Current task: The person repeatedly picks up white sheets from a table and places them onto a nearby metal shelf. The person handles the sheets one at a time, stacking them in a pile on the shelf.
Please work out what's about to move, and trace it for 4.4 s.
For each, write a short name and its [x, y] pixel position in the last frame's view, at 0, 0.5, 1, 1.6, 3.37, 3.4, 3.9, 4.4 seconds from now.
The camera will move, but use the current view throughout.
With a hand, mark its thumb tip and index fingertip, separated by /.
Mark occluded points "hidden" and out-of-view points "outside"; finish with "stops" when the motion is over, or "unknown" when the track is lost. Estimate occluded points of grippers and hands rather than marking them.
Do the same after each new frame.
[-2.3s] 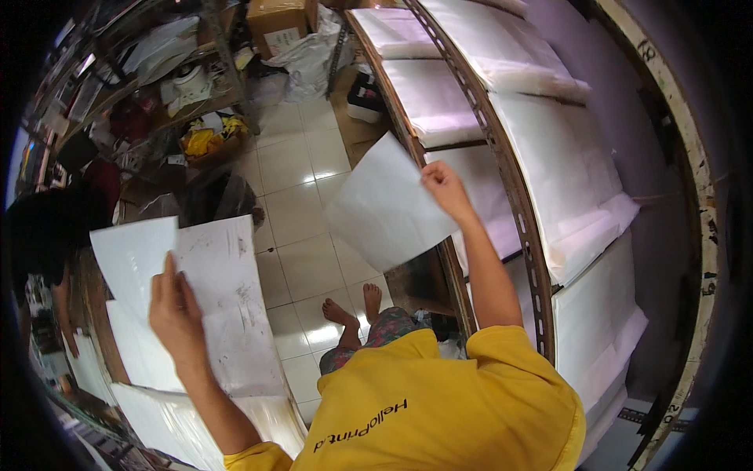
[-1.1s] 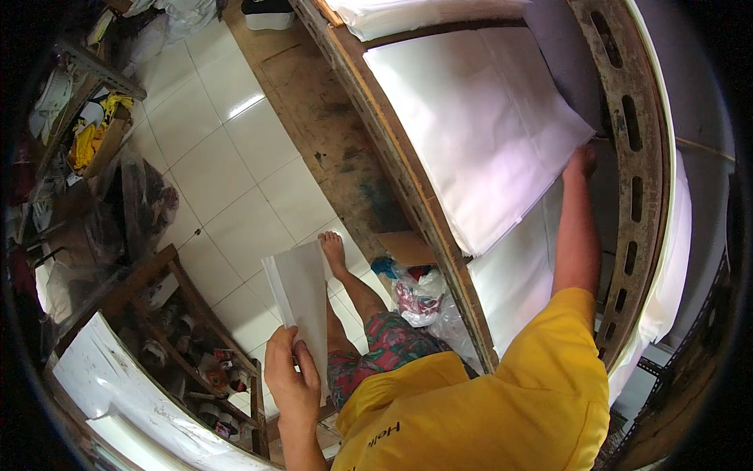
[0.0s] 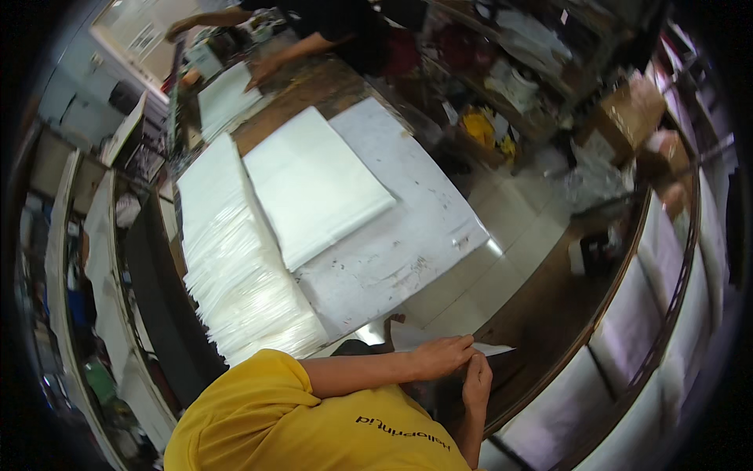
white plastic sheet: [429, 338] [482, 319] [461, 331] [539, 337] [539, 431] stops
white plastic sheet: [227, 99] [227, 99] [243, 132] [275, 132] [382, 427] [375, 425] [377, 432] [350, 402]
left hand: [462, 361]/[467, 351] [338, 236]/[330, 219] [253, 177]/[247, 167] [299, 128]/[302, 116] [405, 436]/[421, 435] [402, 438]/[417, 435] [372, 424]/[378, 416] [228, 212]/[224, 200]
right hand: [474, 354]/[469, 347] [491, 331]/[496, 323] [491, 348]/[499, 340] [563, 375]/[568, 374] [426, 433]/[433, 420] [424, 433]/[429, 422] [404, 407]/[405, 406] [395, 402]/[400, 400]

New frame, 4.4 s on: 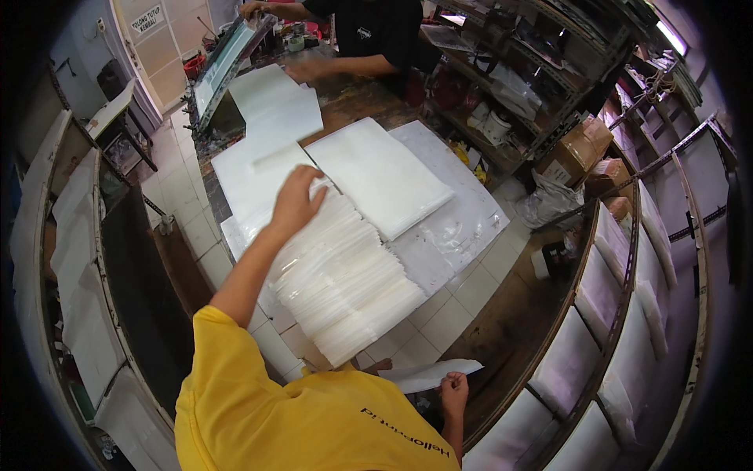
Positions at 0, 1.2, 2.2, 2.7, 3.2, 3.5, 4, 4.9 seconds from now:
white plastic sheet: [426, 376] [503, 398] [488, 452] [493, 453] [564, 364] [564, 364] [564, 364] hidden
white plastic sheet: [282, 115] [457, 274] [446, 393] [437, 398] [409, 390] [418, 394] [415, 385] [513, 430]
white plastic sheet: hidden hidden hidden hidden [286, 111] [286, 111] [283, 125] [310, 184]
left hand: [323, 191]/[321, 177] [416, 301]/[453, 291] [406, 394]/[429, 390] [397, 397]/[415, 393] [395, 415]/[402, 410] [397, 399]/[402, 388] [256, 174]/[257, 162] [321, 188]/[328, 176]
right hand: [445, 379]/[449, 376] [510, 436]/[512, 436] outside outside [409, 419]/[414, 409] [417, 403]/[415, 406] [422, 406]/[427, 398] outside

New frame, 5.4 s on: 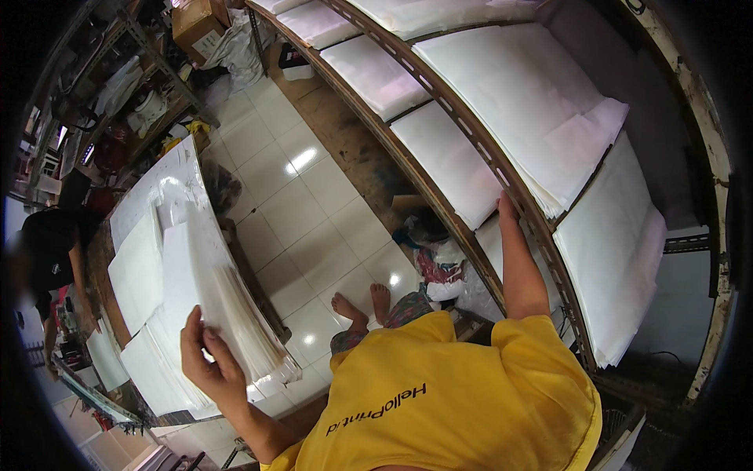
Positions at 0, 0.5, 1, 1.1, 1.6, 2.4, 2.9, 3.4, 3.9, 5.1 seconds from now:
white plastic sheet: [188, 277] [336, 244] [358, 279] [358, 305] [356, 315] [492, 225] [552, 256] [552, 257] [543, 253] [543, 253]
white plastic sheet: hidden hidden [109, 440] [109, 440] [118, 372] [264, 310] [389, 265] [408, 285] [382, 306] [337, 333]
left hand: [203, 330]/[194, 308] [333, 314]/[328, 288] [367, 310]/[357, 292] [303, 327]/[288, 309] [173, 375]/[169, 370] [248, 333]/[240, 319] [367, 321]/[373, 306] [372, 330]/[377, 317] [389, 342]/[387, 336] [154, 360]/[153, 358]
right hand: [501, 186]/[501, 187] [487, 191]/[490, 185] [374, 272]/[374, 269] [364, 277]/[367, 277] [379, 302]/[377, 294] [566, 248]/[567, 242] [603, 245]/[603, 245] [610, 252]/[614, 248] [469, 276]/[468, 261] [391, 303]/[389, 281]

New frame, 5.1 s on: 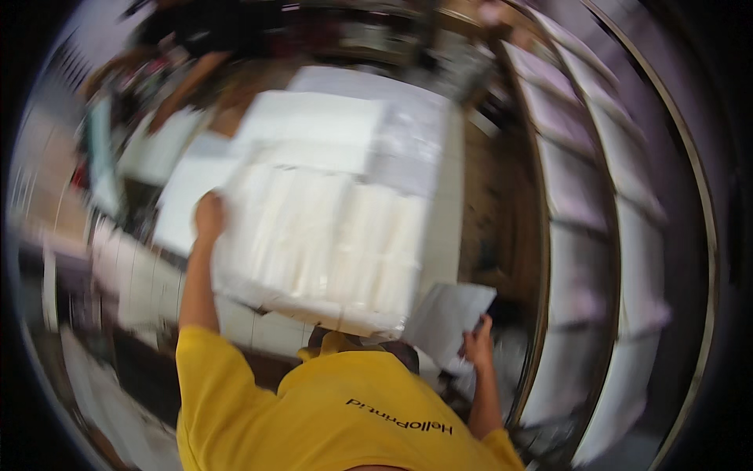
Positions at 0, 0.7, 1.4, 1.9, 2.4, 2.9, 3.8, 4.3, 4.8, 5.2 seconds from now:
white plastic sheet: [449, 321] [555, 357] [534, 367] [562, 372] stops
white plastic sheet: [212, 165] [376, 170] [470, 284] [480, 301] [487, 350] [424, 343] [423, 342] [412, 352] [461, 323] outside
white plastic sheet: hidden hidden hidden hidden [155, 149] [155, 149] [155, 149] [225, 149] [324, 168] [387, 243]
left hand: [213, 200]/[212, 197] [392, 212]/[382, 215] [500, 306]/[488, 315] [488, 328]/[484, 328] [472, 364]/[468, 356] [239, 227]/[236, 219] [215, 192]/[207, 175] [222, 194]/[221, 193] [297, 206]/[308, 188] [376, 304]/[391, 280]
right hand: [468, 332]/[481, 316] [556, 406]/[554, 408] [539, 411]/[540, 415] [550, 392]/[554, 390] [500, 357]/[507, 357] [453, 352]/[462, 349] [441, 360]/[449, 357] [436, 361]/[446, 355] [482, 330]/[487, 322] unknown

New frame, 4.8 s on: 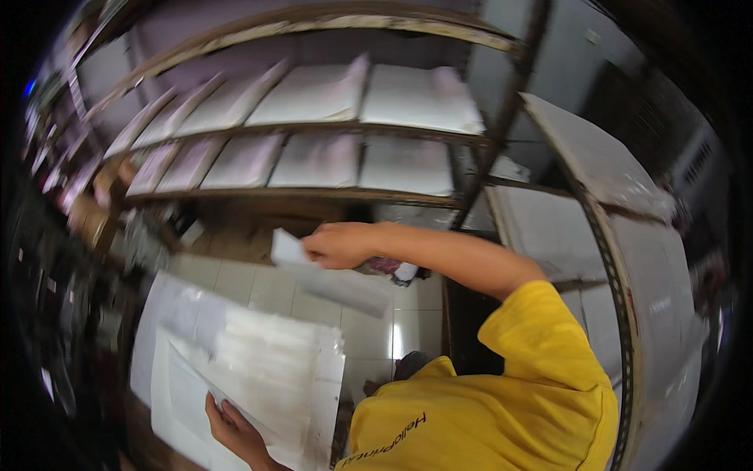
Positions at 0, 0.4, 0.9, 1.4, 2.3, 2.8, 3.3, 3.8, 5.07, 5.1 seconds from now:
white plastic sheet: [329, 277] [479, 164] [601, 162] [588, 172] hidden hidden hidden [636, 192] hidden hidden
white plastic sheet: [206, 383] [259, 338] [326, 294] [373, 287] [363, 289] [359, 376] [366, 373] [523, 140] [600, 163] [600, 163]
white plastic sheet: hidden hidden hidden hidden hidden hidden outside hidden [306, 424] [314, 425]
left hand: [222, 405]/[209, 394] [286, 351]/[272, 338] [335, 309]/[323, 295] [359, 301]/[348, 287] [383, 338]/[371, 324] [345, 437]/[320, 426] outside outside [314, 430]/[320, 416] [319, 431]/[324, 416]
right hand: [324, 261]/[319, 257] [519, 72]/[514, 69] [675, 168]/[674, 172] [671, 195]/[670, 197] [459, 227]/[446, 198] [391, 271]/[394, 278] [417, 256]/[422, 247] [605, 75]/[599, 78] [620, 142]/[621, 145] [607, 138]/[605, 141]

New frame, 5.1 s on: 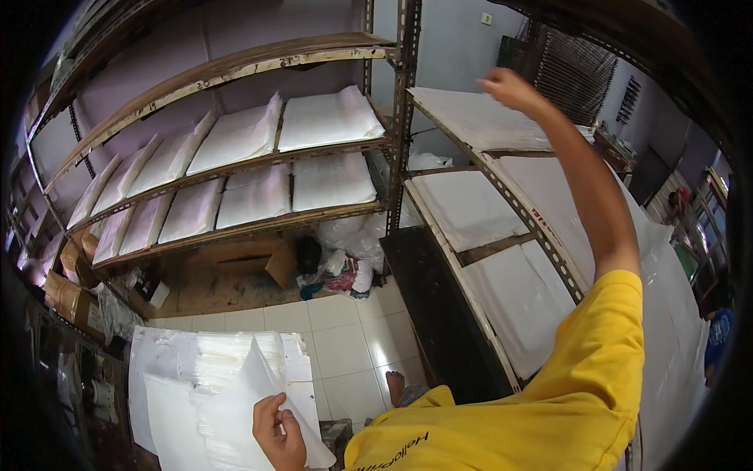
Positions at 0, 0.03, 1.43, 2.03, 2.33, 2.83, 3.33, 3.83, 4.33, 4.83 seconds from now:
white plastic sheet: [265, 400] [269, 398] [253, 412] [268, 449] [302, 333] [543, 120] [588, 210] [575, 219] [590, 232] [590, 232]
white plastic sheet: hidden hidden hidden outside outside [224, 435] [268, 400] [313, 396] [335, 412] outside
left hand: [281, 413]/[281, 398] [284, 412]/[284, 396] outside outside outside [234, 449]/[224, 438] [273, 414]/[261, 396] [316, 417]/[305, 399] [340, 432]/[332, 417] outside
right hand: [484, 90]/[491, 93] [462, 90]/[468, 94] [245, 274]/[250, 280] [278, 308]/[278, 308] [260, 288]/[249, 270] [607, 80]/[601, 80] [656, 203]/[657, 208] [656, 217]/[656, 220] [648, 176]/[654, 181] outside/[379, 456]

